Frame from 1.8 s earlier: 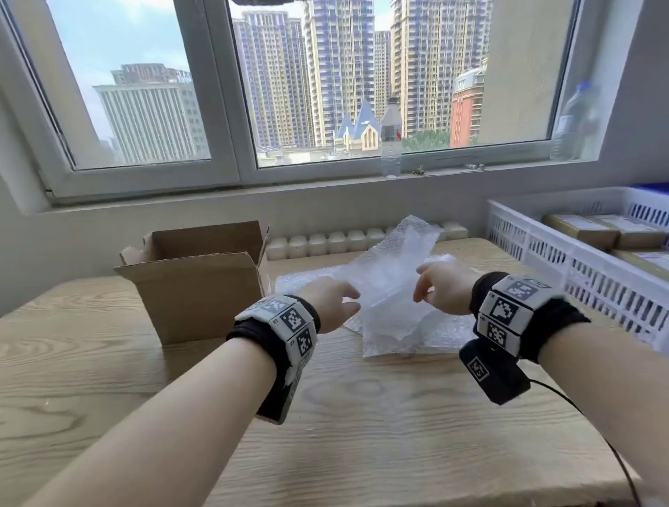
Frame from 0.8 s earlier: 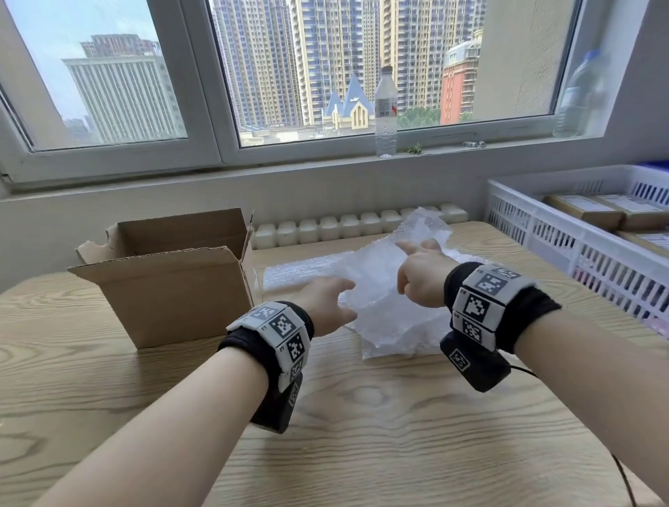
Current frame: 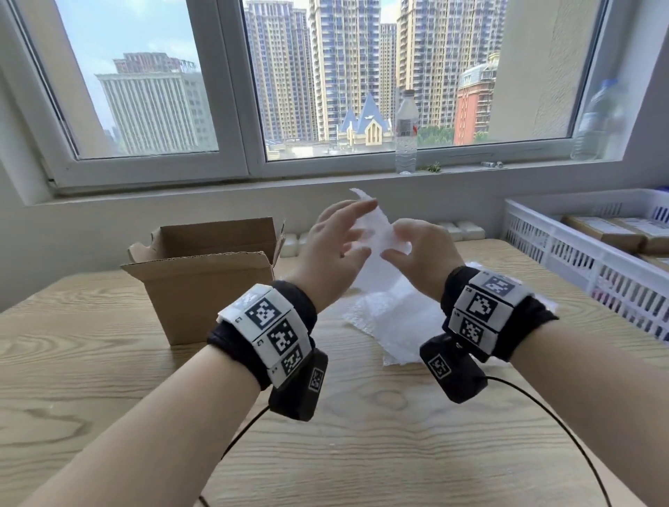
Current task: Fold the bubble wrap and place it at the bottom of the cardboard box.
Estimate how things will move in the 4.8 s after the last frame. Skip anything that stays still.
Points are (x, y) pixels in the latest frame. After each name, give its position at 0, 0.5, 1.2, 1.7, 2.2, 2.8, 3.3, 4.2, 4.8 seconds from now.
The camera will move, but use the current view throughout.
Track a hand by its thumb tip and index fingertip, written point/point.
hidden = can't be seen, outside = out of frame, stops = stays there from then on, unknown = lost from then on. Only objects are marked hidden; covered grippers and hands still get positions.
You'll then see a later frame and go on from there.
bubble wrap sheet: (376, 243) (346, 249) (342, 295) (336, 300) (331, 296) (331, 315) (337, 326) (335, 308) (326, 310)
left hand: (371, 244)/(372, 193) (327, 272)/(303, 219) (328, 289)/(320, 269) (307, 281)/(321, 292) (307, 287)/(317, 284) (311, 302)/(292, 263) (322, 313)/(323, 275) (330, 325)/(316, 284) (318, 300)/(293, 270)
right hand: (381, 247)/(386, 237) (366, 263)/(380, 235) (350, 295)/(358, 287) (366, 280)/(381, 270) (353, 293)/(356, 294) (354, 299)/(372, 287) (349, 314)/(353, 289) (344, 304)/(346, 295) (331, 307)/(338, 285)

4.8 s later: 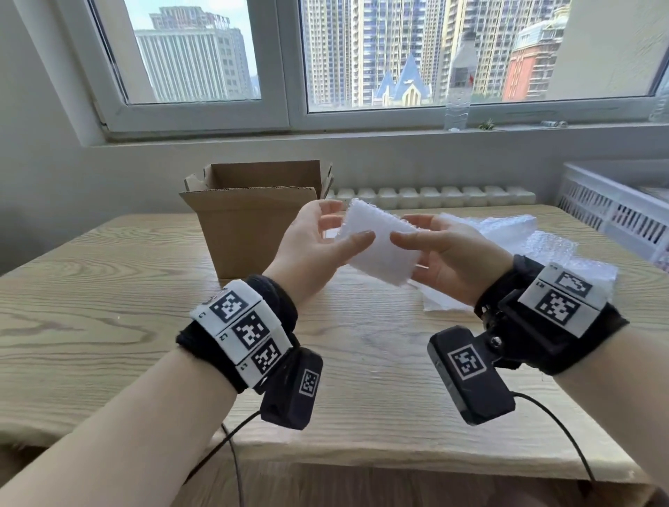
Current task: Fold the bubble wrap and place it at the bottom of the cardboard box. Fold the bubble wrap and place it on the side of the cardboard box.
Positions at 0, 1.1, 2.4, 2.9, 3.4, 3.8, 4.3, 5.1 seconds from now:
brown cardboard box: (256, 217) (246, 210) (258, 257) (249, 260) (240, 264) (239, 266) (242, 226) (219, 221)
bubble wrap sheet: (378, 243) (321, 200) (303, 240) (304, 242) (303, 243) (303, 245) (300, 232) hidden
bubble wrap sheet: hidden hidden (465, 254) (465, 254) (465, 254) (465, 254) (465, 254) (411, 229)
left hand: (374, 229)/(347, 202) (274, 249)/(278, 223) (266, 300)/(269, 303) (278, 299)/(279, 297) (275, 297)/(276, 296) (274, 299)/(274, 299) (262, 261)/(280, 249) (374, 247)/(337, 187)
right hand: (387, 236)/(388, 223) (331, 199)/(331, 196) (300, 269)/(307, 247) (295, 295)/(300, 285) (293, 292)/(302, 298) (287, 286)/(291, 280) (350, 256)/(325, 251) (419, 189)/(404, 177)

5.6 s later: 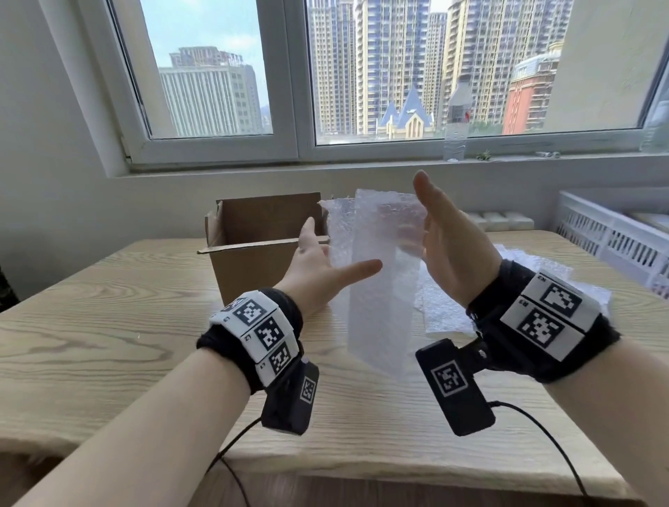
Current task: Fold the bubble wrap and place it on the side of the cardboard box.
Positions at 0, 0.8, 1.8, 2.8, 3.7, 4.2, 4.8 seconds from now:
bubble wrap sheet: (378, 272) (372, 260) (372, 262) (386, 254) (368, 281) (373, 265) (356, 263)
left hand: (383, 259)/(311, 216) (307, 229)/(302, 215) (343, 210)/(336, 224) (356, 285)/(362, 255) (354, 267)/(352, 225) (362, 263)/(325, 224) (359, 257)/(329, 230)
right hand: (408, 178)/(390, 188) (433, 237)/(460, 215) (394, 249)/(385, 228) (402, 223)/(390, 229) (377, 269)/(377, 220) (390, 243)/(389, 221) (370, 253)/(367, 255)

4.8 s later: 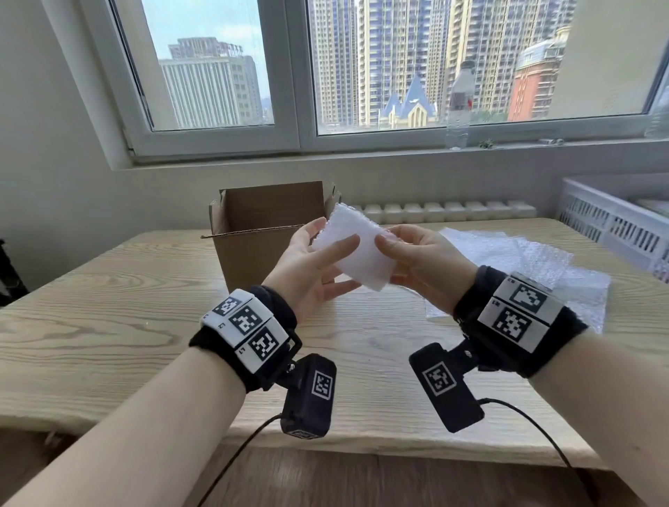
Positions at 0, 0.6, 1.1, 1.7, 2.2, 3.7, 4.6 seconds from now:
brown cardboard box: (268, 232) (268, 232) (272, 237) (252, 239) (277, 263) (320, 272) (316, 272)
bubble wrap sheet: (358, 247) (345, 250) (326, 236) (287, 227) (280, 259) (283, 264) (278, 267)
left hand: (361, 241)/(331, 216) (310, 214)/(307, 212) (266, 241)/(255, 230) (247, 274)/(253, 262) (257, 306)/(269, 302) (240, 293)/(259, 272) (223, 281)/(245, 260)
right hand: (371, 238)/(368, 239) (345, 245)/(346, 235) (325, 228)/(333, 223) (301, 216)/(298, 215) (295, 264)/(276, 254) (281, 289)/(285, 286) (276, 303)/(286, 290)

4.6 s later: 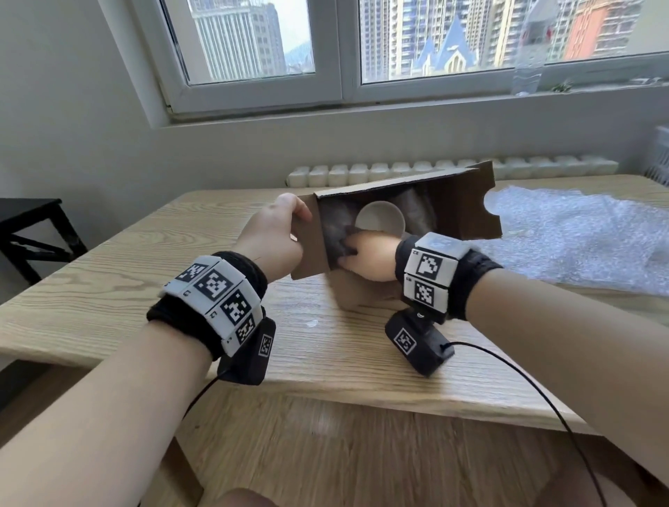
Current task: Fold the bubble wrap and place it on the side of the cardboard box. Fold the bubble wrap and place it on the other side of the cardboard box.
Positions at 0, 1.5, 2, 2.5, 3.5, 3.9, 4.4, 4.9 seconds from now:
brown cardboard box: (392, 228) (382, 187) stops
bubble wrap sheet with a brown mark: hidden (540, 227) (524, 216) (485, 276) (534, 220) (481, 225) (458, 224) (442, 221)
bubble wrap sheet: hidden hidden hidden (527, 318) (523, 302) stops
left hand: (287, 237)/(308, 215) (402, 197)/(404, 162) (470, 227)/(465, 185) (450, 293)/(424, 252) (453, 217)/(416, 197) (441, 205)/(439, 185) (424, 231)/(412, 202) (359, 192)/(383, 202)
right hand: (338, 261)/(344, 249) (509, 267)/(534, 283) (548, 234)/(525, 236) (538, 275)/(517, 292) (582, 212)/(576, 196) (547, 190)/(555, 157) (517, 206)/(530, 197) (510, 210)/(512, 193)

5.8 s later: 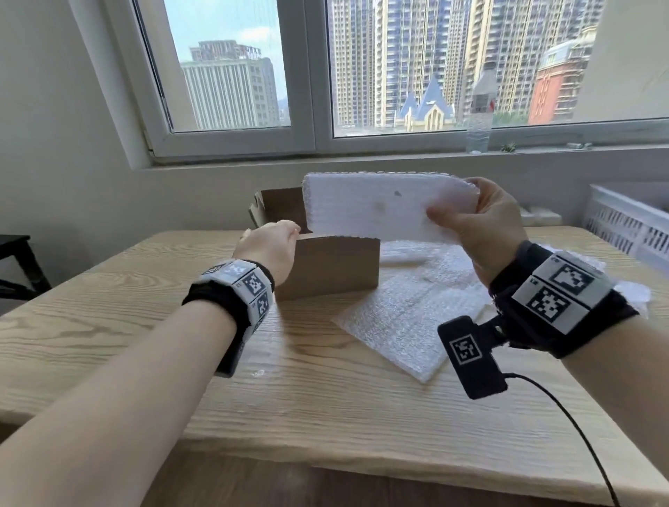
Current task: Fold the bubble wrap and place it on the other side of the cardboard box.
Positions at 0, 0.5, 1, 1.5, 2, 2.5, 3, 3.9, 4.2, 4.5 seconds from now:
bubble wrap sheet with a brown mark: (387, 206) (354, 196) (337, 235) (325, 223) (304, 255) (300, 254) (294, 259) (269, 268) (274, 268) (302, 256)
left hand: (290, 227)/(297, 231) (308, 274)/(302, 259) (296, 282)/(299, 283) (289, 289)/(289, 270) (289, 296)/(283, 267) (302, 307)/(294, 290) (306, 308)/(295, 295) (295, 318)/(296, 299) (292, 314)/(295, 298) (297, 301)/(291, 288)
right hand: (424, 211)/(448, 188) (387, 192)/(394, 170) (394, 231)/(393, 210) (384, 213)/(371, 186) (338, 238)/(348, 241) (335, 265)/(326, 250) (311, 269)/(323, 270) (281, 270)/(271, 268) (281, 273)/(275, 267) (320, 269)/(328, 264)

